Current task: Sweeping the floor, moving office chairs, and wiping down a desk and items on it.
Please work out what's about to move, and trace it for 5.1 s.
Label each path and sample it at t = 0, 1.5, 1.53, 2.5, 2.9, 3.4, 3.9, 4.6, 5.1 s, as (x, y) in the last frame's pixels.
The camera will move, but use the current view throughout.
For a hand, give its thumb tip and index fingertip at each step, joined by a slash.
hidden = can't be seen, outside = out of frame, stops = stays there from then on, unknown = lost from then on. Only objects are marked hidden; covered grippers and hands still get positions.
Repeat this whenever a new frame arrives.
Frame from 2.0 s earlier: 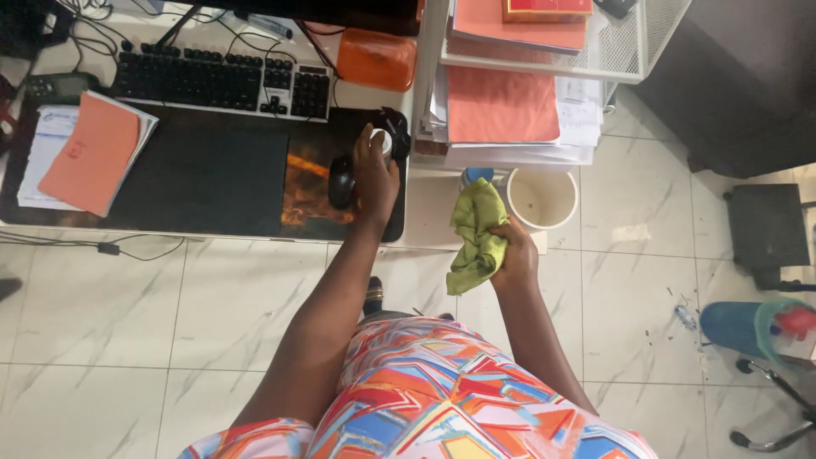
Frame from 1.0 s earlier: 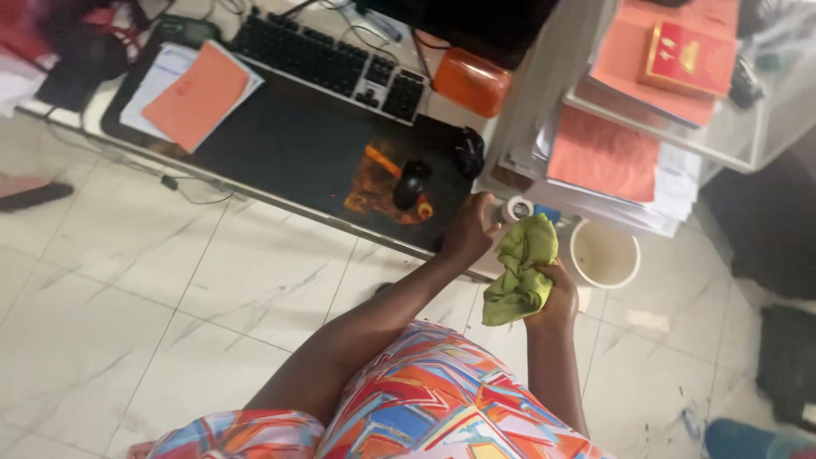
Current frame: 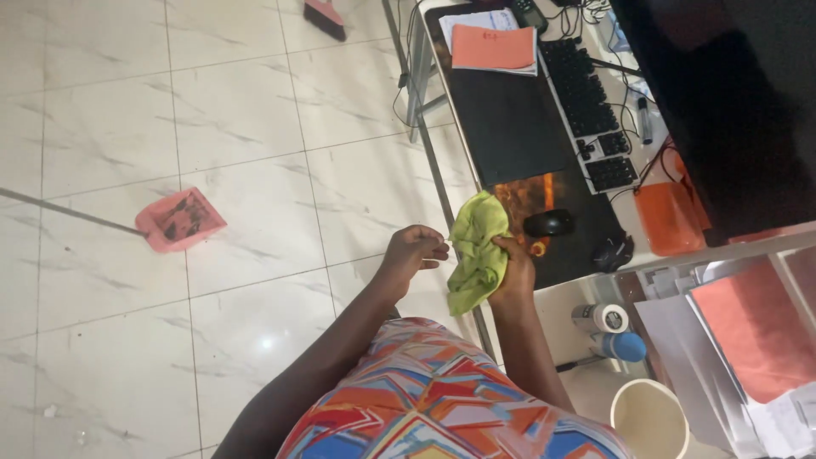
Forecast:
green cleaning cloth: (477, 251) (338, 42) (341, 34) outside outside outside outside outside outside
thin pale stick: (432, 260) (281, 18) (284, 7) outside outside outside outside outside outside
left hand: (436, 236)/(441, 239) outside/(290, 7) outside outside outside outside outside outside outside
right hand: (500, 236)/(491, 220) (355, 20)/(348, 19) (358, 11)/(351, 11) outside outside outside outside outside outside

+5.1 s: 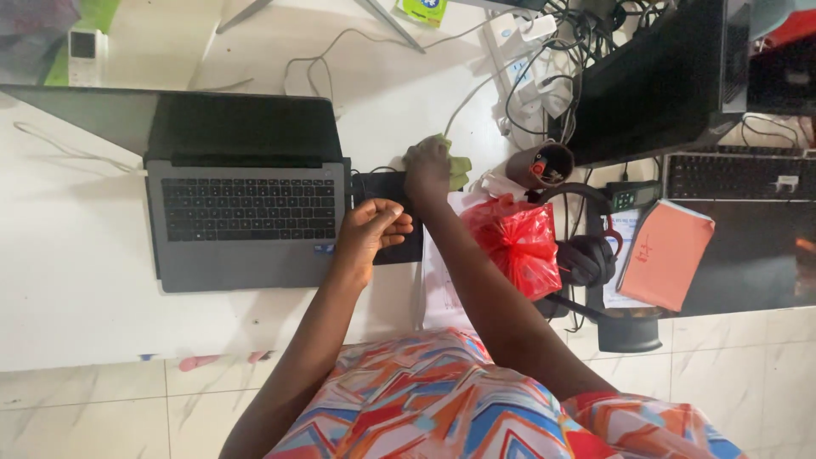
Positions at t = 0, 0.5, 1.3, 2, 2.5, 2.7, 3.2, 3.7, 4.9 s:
green cleaning cloth: (453, 166) (459, 146) (462, 187) (430, 271) (420, 283) (397, 297) (433, 330) (383, 297) (192, 335)
thin pale stick: (383, 234) (376, 248) (400, 287) (376, 395) outside outside (378, 457) outside outside
left hand: (396, 207)/(399, 211) (378, 221)/(383, 223) (392, 266)/(395, 264) (365, 380)/(369, 370) (366, 452)/(371, 439) (368, 452)/(374, 439) (362, 443)/(368, 431) outside/(355, 454) outside
right hand: (409, 161)/(412, 155) (470, 112)/(470, 112) (419, 168)/(422, 166) (432, 271)/(429, 264) (423, 260)/(428, 253) (396, 295)/(394, 287) (435, 316)/(434, 312) (390, 274)/(402, 267) (202, 345)/(179, 318)

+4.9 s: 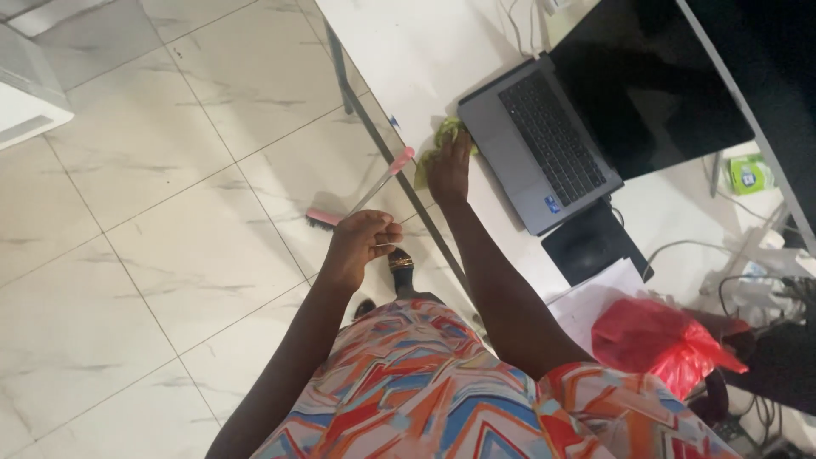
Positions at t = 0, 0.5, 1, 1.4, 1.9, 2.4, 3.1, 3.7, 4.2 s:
green cleaning cloth: (437, 147) (423, 210) (303, 231) outside outside outside outside outside outside
thin pale stick: (385, 245) (400, 221) (355, 277) outside outside outside outside outside outside
left hand: (384, 220)/(388, 221) (392, 196)/(396, 198) (335, 260)/(342, 256) outside outside outside outside outside outside
right hand: (431, 157)/(450, 130) (423, 206)/(412, 198) (337, 198)/(311, 197) (263, 431)/(244, 442) outside outside outside outside outside

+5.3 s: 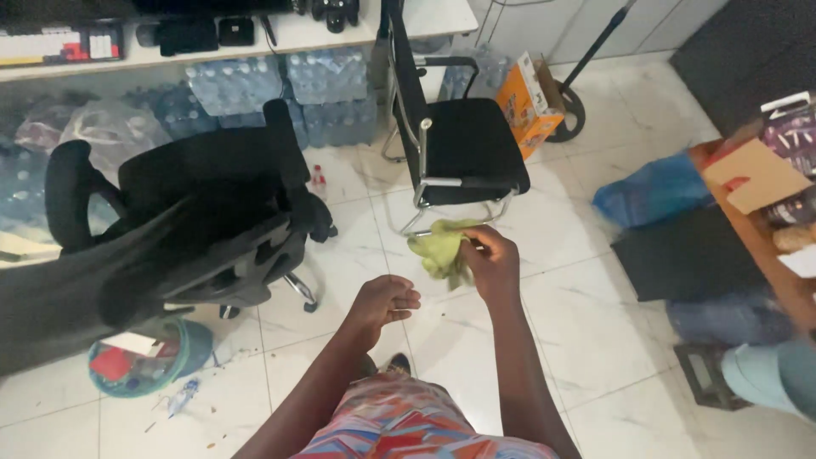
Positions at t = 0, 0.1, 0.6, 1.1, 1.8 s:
green cleaning cloth: (444, 250) (435, 229) (453, 44) (416, 38) (411, 74)
thin pale stick: (402, 310) (400, 283) (395, 173) (416, 119) (367, 258)
left hand: (401, 282)/(408, 284) (399, 258)/(404, 261) (388, 151)/(395, 153) (403, 104)/(408, 105) (344, 258)/(344, 253)
right hand: (463, 243)/(457, 230) (457, 207)/(455, 198) (475, 40)/(469, 23) (414, 85)/(409, 68) (343, 230)/(338, 239)

